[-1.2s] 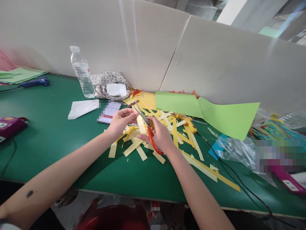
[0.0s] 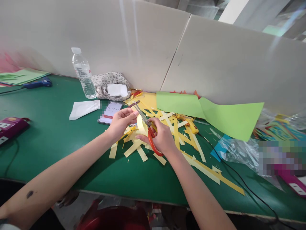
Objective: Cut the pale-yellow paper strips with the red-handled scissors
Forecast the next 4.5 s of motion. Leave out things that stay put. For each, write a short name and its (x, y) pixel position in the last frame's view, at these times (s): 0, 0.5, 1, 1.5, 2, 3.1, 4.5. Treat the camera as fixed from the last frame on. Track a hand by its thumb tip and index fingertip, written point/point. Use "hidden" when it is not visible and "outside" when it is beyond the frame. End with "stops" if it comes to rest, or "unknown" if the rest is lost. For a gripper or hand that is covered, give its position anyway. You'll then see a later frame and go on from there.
red-handled scissors: (149, 128) (149, 128) (149, 127) (150, 128) (161, 123) (157, 123) (148, 127)
right hand: (138, 136)/(147, 123) (138, 136)/(148, 123) (139, 137)/(148, 122) (140, 136)/(148, 123) (148, 126)/(156, 117) (145, 127)/(149, 119) (139, 131)/(146, 121)

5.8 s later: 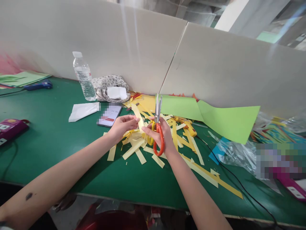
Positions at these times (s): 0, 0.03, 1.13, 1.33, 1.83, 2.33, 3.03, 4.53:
red-handled scissors: (157, 125) (157, 125) (154, 125) (155, 125) (149, 129) stops
pale-yellow paper strip: (139, 119) (139, 119) (141, 119) (141, 118) (131, 110) stops
right hand: (144, 128)/(149, 121) (143, 130)/(149, 121) (142, 131)/(147, 122) (142, 131)/(148, 122) (138, 135)/(148, 118) (137, 136)/(145, 123) (138, 136)/(146, 125) (139, 134)/(147, 125)

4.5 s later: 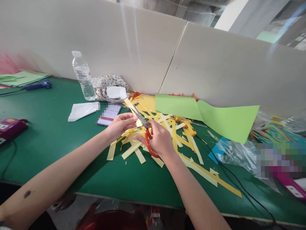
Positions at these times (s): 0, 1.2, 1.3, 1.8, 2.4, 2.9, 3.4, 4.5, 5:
red-handled scissors: (147, 129) (156, 125) (156, 125) (158, 124) (149, 128) (146, 129) stops
pale-yellow paper strip: (132, 109) (138, 115) (138, 115) (142, 114) (132, 105) (132, 104) (130, 104) stops
left hand: (138, 118)/(137, 119) (140, 120)/(139, 121) (141, 120)/(139, 121) (142, 127)/(142, 122) (136, 117)/(134, 113) (138, 119)/(134, 116) (138, 119)/(135, 116) (137, 117)/(134, 116) (137, 117)/(135, 116)
right hand: (138, 134)/(146, 124) (143, 128)/(147, 120) (143, 128)/(148, 120) (146, 126)/(150, 119) (139, 132)/(147, 118) (136, 134)/(144, 121) (137, 133)/(144, 121) (137, 133)/(144, 125) (137, 133)/(144, 126)

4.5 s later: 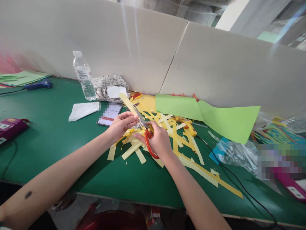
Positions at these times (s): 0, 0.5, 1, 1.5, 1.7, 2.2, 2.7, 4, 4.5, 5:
red-handled scissors: (147, 129) (147, 128) (171, 121) (179, 121) (175, 121) (167, 128) (164, 128) (186, 118) (193, 119) (184, 119)
pale-yellow paper strip: (129, 104) (129, 104) (139, 115) hidden hidden hidden hidden hidden hidden hidden
pale-yellow paper strip: hidden hidden hidden hidden hidden hidden hidden (158, 125) (169, 118) (156, 125)
left hand: (138, 117)/(135, 116) (138, 117)/(136, 116) (141, 124)/(140, 120) (137, 130)/(141, 128) (141, 133)/(144, 131) (141, 138)/(146, 139) (142, 134)/(147, 132) (142, 133)/(142, 131) (140, 133)/(146, 117) (148, 131)/(151, 122)
right hand: (137, 133)/(145, 125) (137, 134)/(145, 126) (164, 117)/(163, 117) (173, 121)/(175, 118) (171, 121)/(173, 117) (162, 127)/(166, 124) (160, 131)/(163, 126) (174, 114)/(182, 113) (182, 114)/(189, 113) (175, 115)/(176, 112)

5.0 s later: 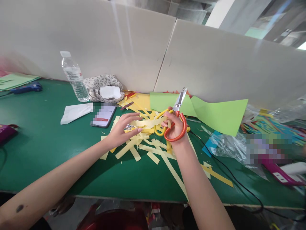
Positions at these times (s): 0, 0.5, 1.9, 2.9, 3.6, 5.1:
red-handled scissors: (175, 115) (179, 116) (161, 117) (155, 120) stops
pale-yellow paper strip: (149, 123) (149, 120) (132, 108) (145, 117) (141, 118) (144, 117)
left hand: (141, 130)/(144, 120) (136, 124)/(141, 118) (130, 115)/(128, 118) (140, 129)/(133, 126) (139, 129)/(130, 126) (139, 128)/(130, 124)
right hand: (166, 112)/(168, 109) (168, 112)/(175, 110) (149, 115)/(156, 111) (141, 122)/(150, 116) stops

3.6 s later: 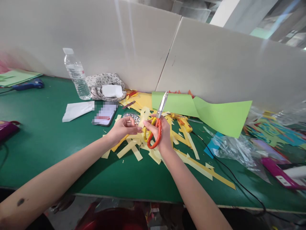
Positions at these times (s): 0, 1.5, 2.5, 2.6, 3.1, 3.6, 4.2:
red-handled scissors: (157, 121) (158, 121) (158, 121) (158, 121) (151, 124) (149, 124) (154, 123)
pale-yellow paper strip: (144, 118) (147, 116) (148, 116) (148, 116) (138, 116) (135, 118) (140, 115)
left hand: (141, 128)/(133, 126) (141, 127)/(132, 124) (142, 129)/(135, 123) (141, 127)/(134, 121) (139, 123)/(132, 121) (136, 118)/(130, 114) (137, 119)/(134, 112)
right hand: (144, 123)/(151, 116) (146, 123)/(153, 117) (145, 123)/(153, 117) (144, 124)/(152, 118) (137, 130)/(144, 121) (137, 132)/(143, 122) (141, 126)/(148, 119)

